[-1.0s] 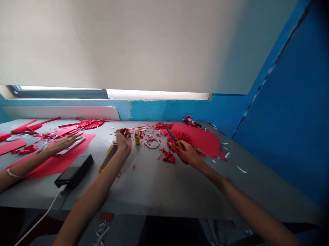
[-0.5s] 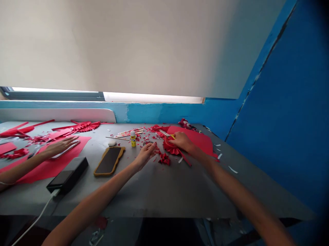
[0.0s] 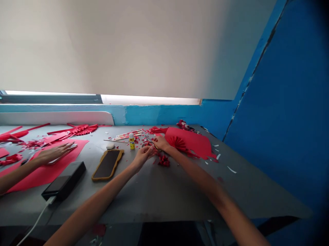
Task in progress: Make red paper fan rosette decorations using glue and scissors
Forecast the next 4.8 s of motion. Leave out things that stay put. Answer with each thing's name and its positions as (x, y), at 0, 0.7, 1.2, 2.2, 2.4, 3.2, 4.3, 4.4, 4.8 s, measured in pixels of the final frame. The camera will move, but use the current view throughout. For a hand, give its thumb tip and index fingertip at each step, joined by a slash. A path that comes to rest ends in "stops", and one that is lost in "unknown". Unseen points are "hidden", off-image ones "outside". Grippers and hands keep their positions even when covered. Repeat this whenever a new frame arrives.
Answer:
small red paper piece: (152, 148) (156, 147) (159, 147) stops
right hand: (152, 141)/(153, 142) (159, 148)/(155, 146) (159, 148)/(157, 147) (158, 148)/(157, 149) (159, 147)/(158, 150) (160, 148)/(159, 148) stops

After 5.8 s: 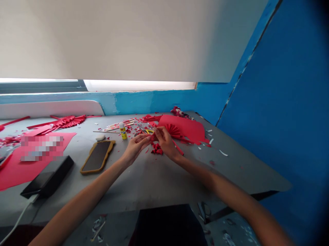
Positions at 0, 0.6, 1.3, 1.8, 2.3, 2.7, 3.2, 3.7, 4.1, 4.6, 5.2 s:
small red paper piece: (153, 137) (149, 136) (149, 135) (149, 135) (149, 135) (149, 134) (148, 133) (147, 134) (152, 137) (152, 139) (152, 139)
right hand: (156, 130)/(155, 131) (153, 137)/(150, 130) (155, 138)/(149, 128) (154, 137)/(152, 124) (156, 140)/(146, 130) (154, 138)/(154, 122) (153, 140)/(150, 128) (156, 133)/(155, 126) (153, 134)/(151, 133) (151, 137)/(153, 139) (152, 137)/(152, 137)

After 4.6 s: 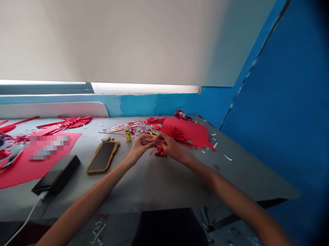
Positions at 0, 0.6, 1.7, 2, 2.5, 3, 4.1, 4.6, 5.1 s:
yellow glue stick: (127, 133) (127, 133) (127, 133) (127, 133) (127, 133) (127, 133) (127, 133) (128, 132) (151, 117)
left hand: (157, 143)/(153, 138) (157, 143)/(154, 140) (157, 145)/(153, 140) (157, 144)/(154, 140) (157, 142)/(154, 138) (157, 142)/(156, 139) (155, 141)/(156, 138) (160, 146)/(163, 145) (155, 142)/(157, 141)
right hand: (156, 139)/(157, 142) (158, 139)/(156, 139) (158, 139)/(155, 140) (158, 140)/(156, 139) (159, 139)/(158, 137) (157, 137)/(157, 138) (160, 132)/(156, 129) (156, 147)/(151, 142) (156, 117)/(157, 116)

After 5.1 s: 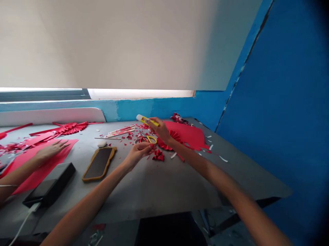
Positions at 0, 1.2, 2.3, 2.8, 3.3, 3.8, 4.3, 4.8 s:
yellow glue stick: (148, 122) (160, 144) (160, 144) (165, 141) (161, 145) (173, 134) (166, 139) (164, 142)
small red paper piece: (153, 146) (156, 154) (156, 154) (155, 152) (156, 154) (155, 152) (152, 146) (154, 147)
left hand: (152, 146)/(154, 146) (158, 157)/(159, 158) (159, 157)/(159, 159) (158, 154)/(158, 155) (158, 155)/(158, 156) (156, 154)/(156, 154) (154, 149)/(154, 148) (150, 153)/(155, 150)
right hand: (153, 121)/(153, 121) (156, 148)/(158, 145) (156, 149)/(158, 146) (159, 144)/(163, 143) (156, 149)/(159, 147) (167, 135)/(170, 134) (161, 142)/(161, 134) (158, 147)/(159, 138)

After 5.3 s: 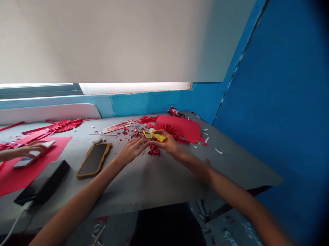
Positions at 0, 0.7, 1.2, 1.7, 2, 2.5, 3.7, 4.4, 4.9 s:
left hand: (145, 147)/(151, 144) (144, 147)/(151, 142) (145, 146)/(150, 142) (147, 140)/(148, 141) (148, 141)/(148, 142) (148, 142)/(148, 142) (146, 140)/(148, 140) stops
right hand: (152, 143)/(154, 133) (152, 141)/(157, 132) (154, 140)/(157, 130) (154, 138)/(158, 128) (153, 138)/(157, 129) (152, 139)/(156, 130) (152, 140)/(151, 133) (154, 137)/(152, 133) (152, 142)/(148, 137)

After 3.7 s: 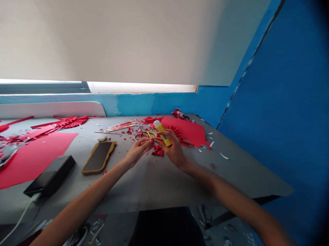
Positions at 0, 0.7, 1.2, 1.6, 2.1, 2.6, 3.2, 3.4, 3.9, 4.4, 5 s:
yellow glue stick: (163, 133) (163, 132) (158, 136) (168, 133) (161, 138) (160, 141) (164, 137) (160, 141) (161, 141) (150, 138) (134, 140)
small red paper piece: (154, 139) (152, 138) (153, 138) (153, 140) (154, 146) (154, 148) (156, 147) (154, 149) (153, 146) (129, 125) (124, 123)
left hand: (151, 141)/(153, 140) (152, 139)/(153, 140) (152, 140)/(153, 140) (153, 141)/(153, 141) (156, 147)/(156, 148) (156, 148)/(156, 149) (156, 147)/(156, 149) (156, 147)/(156, 150) (154, 145)/(154, 146) (130, 126)/(130, 126) (126, 123)/(126, 122)
right hand: (158, 140)/(157, 134) (161, 138)/(158, 134) (158, 143)/(154, 138) (163, 137)/(167, 133) (159, 141)/(164, 144) (157, 145)/(162, 146) (160, 140)/(165, 142) (158, 145)/(163, 146) (158, 145)/(162, 146) (150, 146)/(142, 139) (145, 147)/(139, 146)

